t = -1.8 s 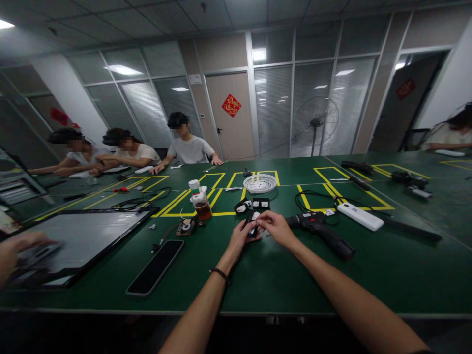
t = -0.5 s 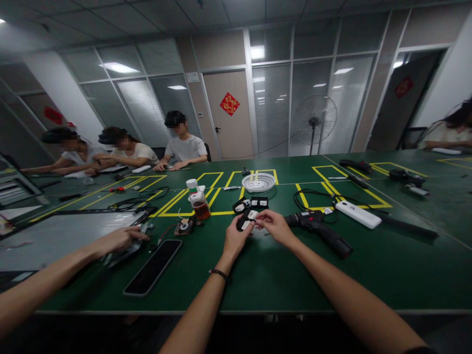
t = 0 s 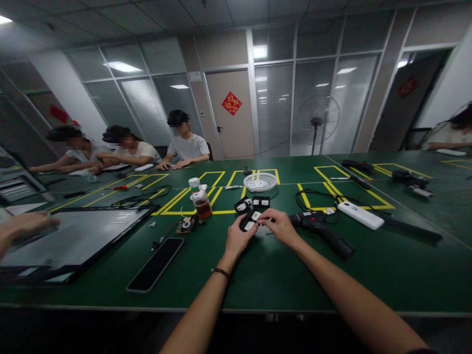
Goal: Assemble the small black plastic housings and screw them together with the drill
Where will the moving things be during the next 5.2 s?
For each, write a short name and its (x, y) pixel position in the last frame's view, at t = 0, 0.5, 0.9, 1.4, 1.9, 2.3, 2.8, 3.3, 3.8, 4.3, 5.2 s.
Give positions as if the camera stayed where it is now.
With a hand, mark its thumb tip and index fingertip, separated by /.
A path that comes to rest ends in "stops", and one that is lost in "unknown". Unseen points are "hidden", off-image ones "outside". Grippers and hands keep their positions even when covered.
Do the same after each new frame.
small black housing with white parts: (251, 220) (251, 220) (252, 222) (256, 223) (256, 220) (254, 221) (256, 221) (258, 219) (280, 201) (278, 201) hidden
left hand: (257, 225)/(250, 214) (258, 225)/(254, 218) (259, 225)/(256, 219) (262, 227)/(257, 218) (260, 224)/(257, 217) (253, 219)/(255, 218) (254, 220)/(258, 218) (254, 220)/(260, 217) (249, 216)/(253, 215) stops
right hand: (262, 221)/(259, 221) (260, 221)/(257, 221) (260, 223)/(260, 215) (262, 226)/(263, 214) (263, 221)/(262, 213) (263, 217)/(264, 210) (260, 220)/(261, 209) (261, 218)/(263, 211) (279, 200)/(284, 195) (277, 203)/(279, 198) (256, 207)/(259, 198)

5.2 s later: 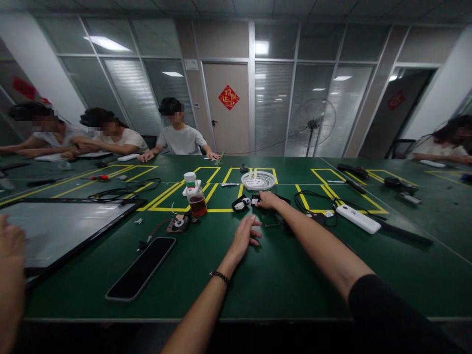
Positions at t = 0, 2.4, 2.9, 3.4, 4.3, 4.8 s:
small black housing with white parts: (257, 201) (247, 228) (248, 228) (249, 229) (261, 220) (259, 222)
left hand: (254, 218)/(257, 216) (352, 340)/(342, 308) (355, 346)/(342, 305) (350, 343)/(341, 298) (268, 223)/(266, 219) (262, 225)/(263, 222)
right hand: (256, 206)/(259, 197) (249, 222)/(252, 224) (249, 222)/(252, 225) (251, 222)/(252, 225) (265, 215)/(264, 219) (266, 220)/(266, 223)

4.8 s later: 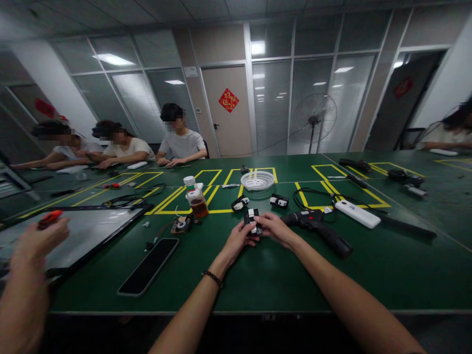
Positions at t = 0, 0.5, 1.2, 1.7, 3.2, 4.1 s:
small black housing with white parts: (252, 221) (251, 224) (249, 225) (249, 224) (244, 220) (243, 221)
black cordless drill: (313, 222) (313, 222) (313, 222) (313, 222) (309, 205) (308, 215)
left hand: (255, 224)/(257, 221) (251, 222)/(255, 222) (253, 224)/(255, 222) (250, 222)/(255, 225) (244, 220)/(245, 220) (244, 221)/(242, 222)
right hand: (259, 218)/(260, 222) (259, 218)/(257, 221) (254, 218)/(255, 218) (253, 219)/(254, 219) (314, 214)/(303, 214) (308, 227)/(299, 226)

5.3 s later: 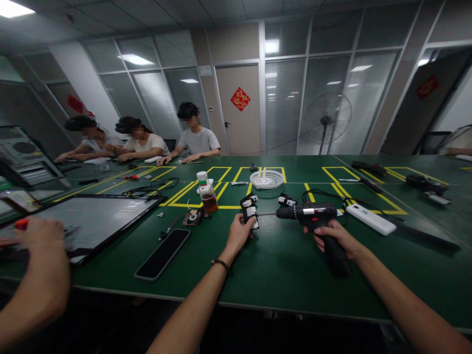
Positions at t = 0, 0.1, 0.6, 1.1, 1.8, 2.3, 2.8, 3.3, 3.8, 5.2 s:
left hand: (254, 217)/(250, 218) (254, 217)/(249, 217) (255, 219)/(245, 213) (253, 217)/(240, 211) (256, 219)/(247, 216) stops

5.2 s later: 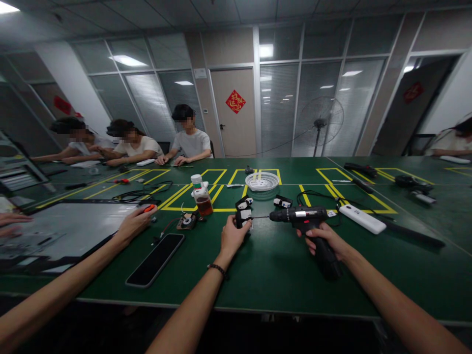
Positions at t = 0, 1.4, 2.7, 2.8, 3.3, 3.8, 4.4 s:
small black housing with white parts: (244, 217) (244, 218) (244, 218) (244, 218) (243, 218) (248, 221) (257, 228)
left hand: (250, 221)/(241, 218) (250, 222)/(240, 218) (250, 222)/(240, 218) (250, 222)/(240, 218) (249, 221)/(239, 218) (252, 224)/(243, 217) (259, 236)/(254, 217)

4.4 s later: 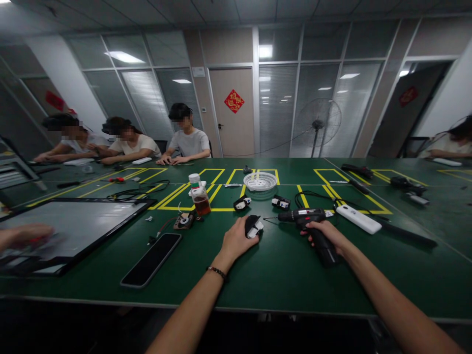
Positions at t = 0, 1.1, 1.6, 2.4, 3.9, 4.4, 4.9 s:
small black housing with white parts: (254, 227) (240, 213) (241, 214) (247, 215) (251, 218) stops
tiny black plastic piece: hidden (263, 234) (266, 228) (268, 221) stops
left hand: (257, 236)/(252, 217) (232, 214)/(241, 217) (236, 215)/(241, 217) (248, 216)/(250, 217) (251, 219)/(254, 220) stops
right hand: (308, 225)/(305, 225) (259, 241)/(258, 231) (267, 229)/(264, 229) (271, 222)/(269, 219) stops

